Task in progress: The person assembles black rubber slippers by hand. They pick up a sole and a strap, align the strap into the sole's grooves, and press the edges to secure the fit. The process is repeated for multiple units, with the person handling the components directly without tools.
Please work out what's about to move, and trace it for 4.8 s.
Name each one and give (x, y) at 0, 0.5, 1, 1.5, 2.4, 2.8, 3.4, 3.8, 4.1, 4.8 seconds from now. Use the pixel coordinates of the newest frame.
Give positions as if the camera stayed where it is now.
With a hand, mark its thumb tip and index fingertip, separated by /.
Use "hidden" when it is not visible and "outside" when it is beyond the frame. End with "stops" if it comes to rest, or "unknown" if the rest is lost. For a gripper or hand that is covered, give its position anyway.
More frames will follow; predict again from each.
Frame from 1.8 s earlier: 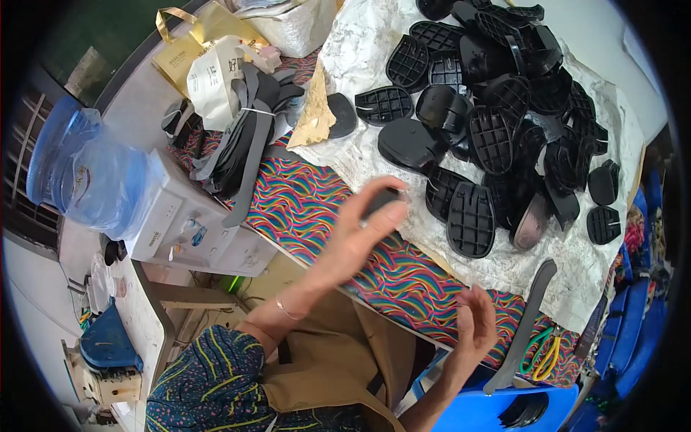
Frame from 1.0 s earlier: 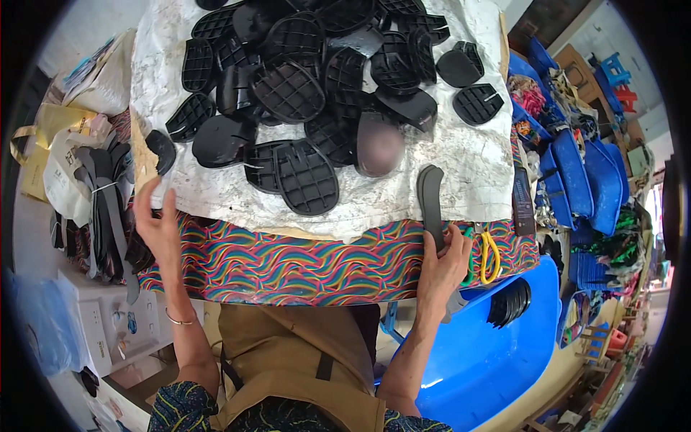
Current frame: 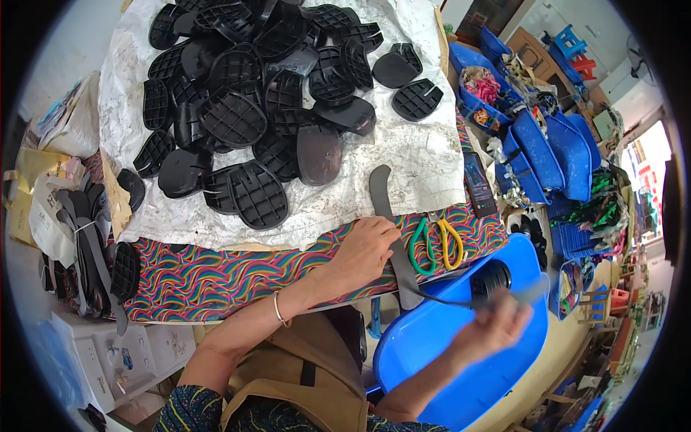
dark grey curved strap: (480, 305) (371, 261) (293, 264) (284, 259) (275, 256) (280, 256) (277, 256) (276, 250) (310, 251) (325, 245)
left hand: (391, 253)/(400, 235) (370, 270)/(375, 257) (298, 265)/(307, 257) (295, 258)/(304, 253) (285, 257)/(294, 250) (290, 257)/(299, 252) (287, 258)/(296, 252) (283, 256)/(290, 247) (308, 260)/(318, 253) (317, 159)/(302, 136)
right hand: (511, 298)/(512, 298) (367, 282)/(374, 285) (261, 417)/(291, 412) (287, 420)/(303, 411) outside/(255, 403) outside/(257, 422) outside/(261, 416) (345, 314)/(348, 311) (317, 239)/(320, 241) (337, 221)/(339, 230)

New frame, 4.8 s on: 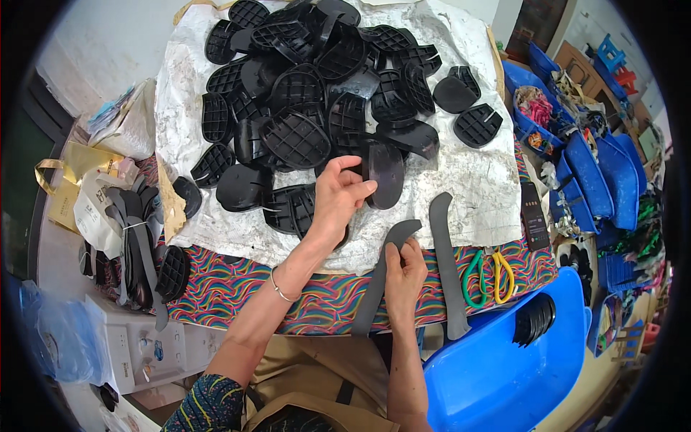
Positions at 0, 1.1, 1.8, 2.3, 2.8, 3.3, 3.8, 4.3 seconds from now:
dark grey curved strap: (380, 272) (377, 277) (545, 357) (548, 285) (540, 285) (549, 280) outside (481, 385)
glossy black heel sole with grid underside: (382, 174) (287, 269) (303, 284) (300, 283) (297, 292) (294, 306) (329, 319) (325, 315)
left hand: (376, 186)/(361, 161) (305, 298)/(293, 277) (282, 284)/(279, 269) (288, 275)/(276, 249) (288, 282)/(275, 260) (288, 295)/(269, 272) (328, 305)/(326, 268) (324, 310)/(326, 287)
right hand: (393, 248)/(394, 256) (392, 249)/(391, 254) (565, 332)/(560, 324) (557, 245)/(553, 239) (556, 234)/(549, 233) (560, 229)/(552, 228) unknown

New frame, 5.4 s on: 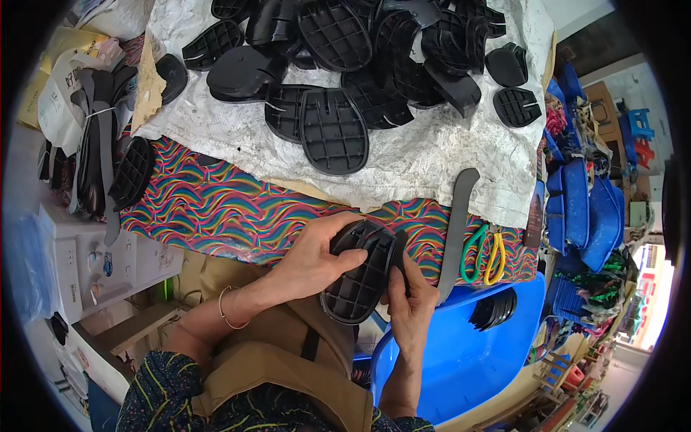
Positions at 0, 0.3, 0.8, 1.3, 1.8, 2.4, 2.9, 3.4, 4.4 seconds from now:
dark grey curved strap: (395, 270) (393, 270) (396, 272) (396, 279) (399, 285) (352, 266) (337, 293) (361, 318) (348, 278)
glossy black heel sole with grid underside: (358, 272) (358, 271) (362, 256) (372, 254) (382, 254) (339, 302) (301, 304) (319, 320) (323, 309)
left hand: (368, 259)/(375, 227) (367, 258)/(375, 229) (366, 239)/(376, 220) (374, 234)/(378, 212) (379, 231)/(380, 209) (271, 240)/(308, 219) (318, 310)/(353, 264) (312, 336)/(355, 282) (323, 301)/(333, 259)
right hand: (392, 272)/(398, 249) (390, 275)/(397, 248) (390, 288)/(393, 262) (386, 298)/(382, 279) (391, 298)/(388, 276) (391, 288)/(384, 267) (378, 310)/(368, 300) (419, 319)/(425, 316) (375, 323)/(377, 314)

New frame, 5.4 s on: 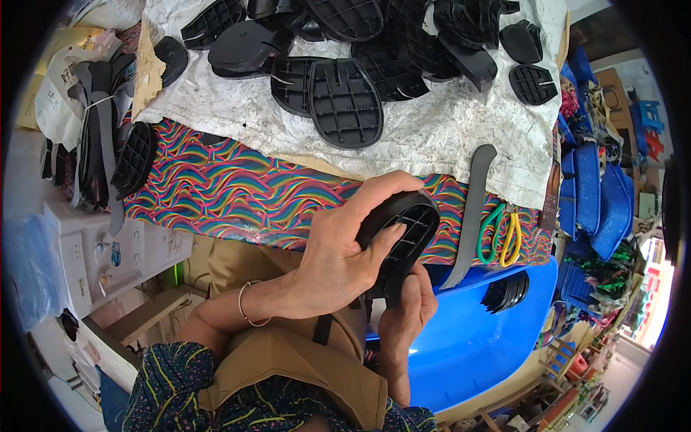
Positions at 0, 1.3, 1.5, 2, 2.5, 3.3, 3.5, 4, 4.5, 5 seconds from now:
dark grey curved strap: (410, 201) (426, 236) (430, 254) (381, 207) (389, 212) (394, 214) (411, 214) (450, 202) (441, 210) (416, 214)
glossy black heel sole with grid underside: (397, 240) (409, 261) (409, 266) (376, 244) (382, 250) (382, 259) (395, 257) (434, 251) (424, 254) (398, 260)
left hand: (403, 231)/(414, 185) (409, 255)/(423, 220) (405, 263)/(418, 239) (376, 238)/(365, 198) (384, 239)/(374, 198) (392, 244)/(396, 199) (404, 244)/(407, 182) (393, 240)/(405, 217) (401, 229)/(406, 205) (410, 238)/(419, 204)
right hand: (411, 274)/(402, 256) (385, 302)/(401, 267) (380, 303)/(400, 263) (400, 272)/(389, 245) (409, 257)/(411, 234) (419, 245)/(412, 233) (443, 246)/(424, 236) (480, 251)/(464, 230) (470, 254)/(454, 237) (446, 253)/(429, 240)

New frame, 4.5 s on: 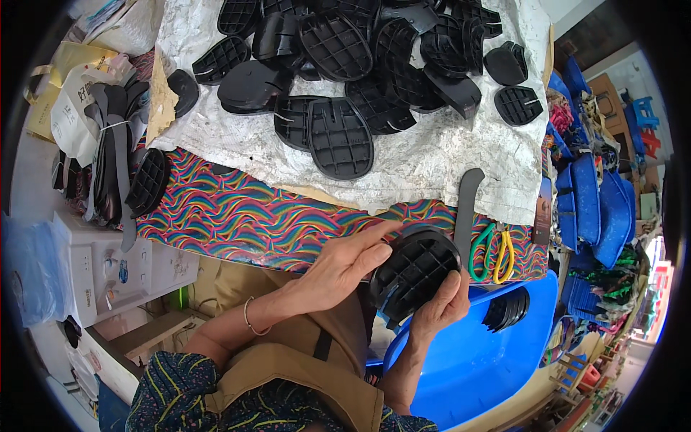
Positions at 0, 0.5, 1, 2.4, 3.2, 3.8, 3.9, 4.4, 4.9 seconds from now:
dark grey curved strap: (430, 232) (407, 236) (375, 270) (382, 228) (386, 205) (387, 206) (384, 205) (396, 243) (397, 257)
glossy black heel sole with grid underside: (415, 273) (391, 279) (353, 300) (363, 273) (377, 240) (375, 243) (372, 243) (380, 249) (385, 262)
left hand: (392, 250)/(397, 228) (400, 258)/(409, 228) (382, 291)/(402, 241) (375, 253)/(379, 206) (372, 230)/(364, 191) (367, 233)/(368, 194) (368, 234)/(368, 195) (381, 253)/(404, 225) (371, 262)/(398, 206)
right hand: (458, 271)/(445, 257) (435, 271)/(421, 261) (391, 270)/(384, 261) (406, 260)/(403, 240) (384, 279)/(386, 251) (389, 265)/(375, 273) (392, 263)/(378, 280) (406, 249)/(411, 222) (413, 279)/(433, 252)

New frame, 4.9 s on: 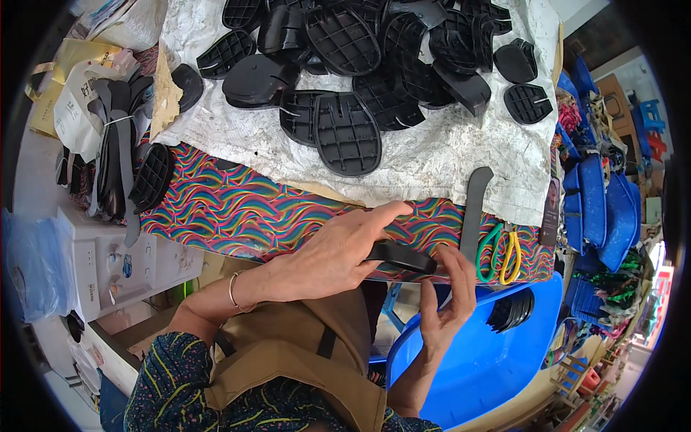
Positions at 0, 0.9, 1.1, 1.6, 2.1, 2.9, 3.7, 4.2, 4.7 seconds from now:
dark grey curved strap: (404, 256) (383, 264) (384, 259) (399, 257) (398, 248) (401, 221) (396, 234) (392, 237) (402, 270)
glossy black heel sole with grid underside: (391, 260) (378, 265) (377, 259) (385, 256) (376, 240) (394, 238) (388, 239) (385, 244) (386, 274)
left hand: (377, 260)/(406, 204) (380, 269)/(389, 207) (374, 271)/(384, 201) (366, 259)/(382, 229) (370, 247)/(370, 225) (382, 236)/(387, 202) (371, 244)/(396, 214) (370, 244)/(390, 219) (360, 283)/(380, 300)
right hand: (419, 278)/(440, 252) (377, 276)/(381, 247) (385, 274)/(394, 243) (385, 270)/(409, 250) (389, 262)/(410, 243) (427, 253)/(422, 239) (401, 239)/(416, 225) (401, 243)/(407, 255) (445, 249)/(405, 239)

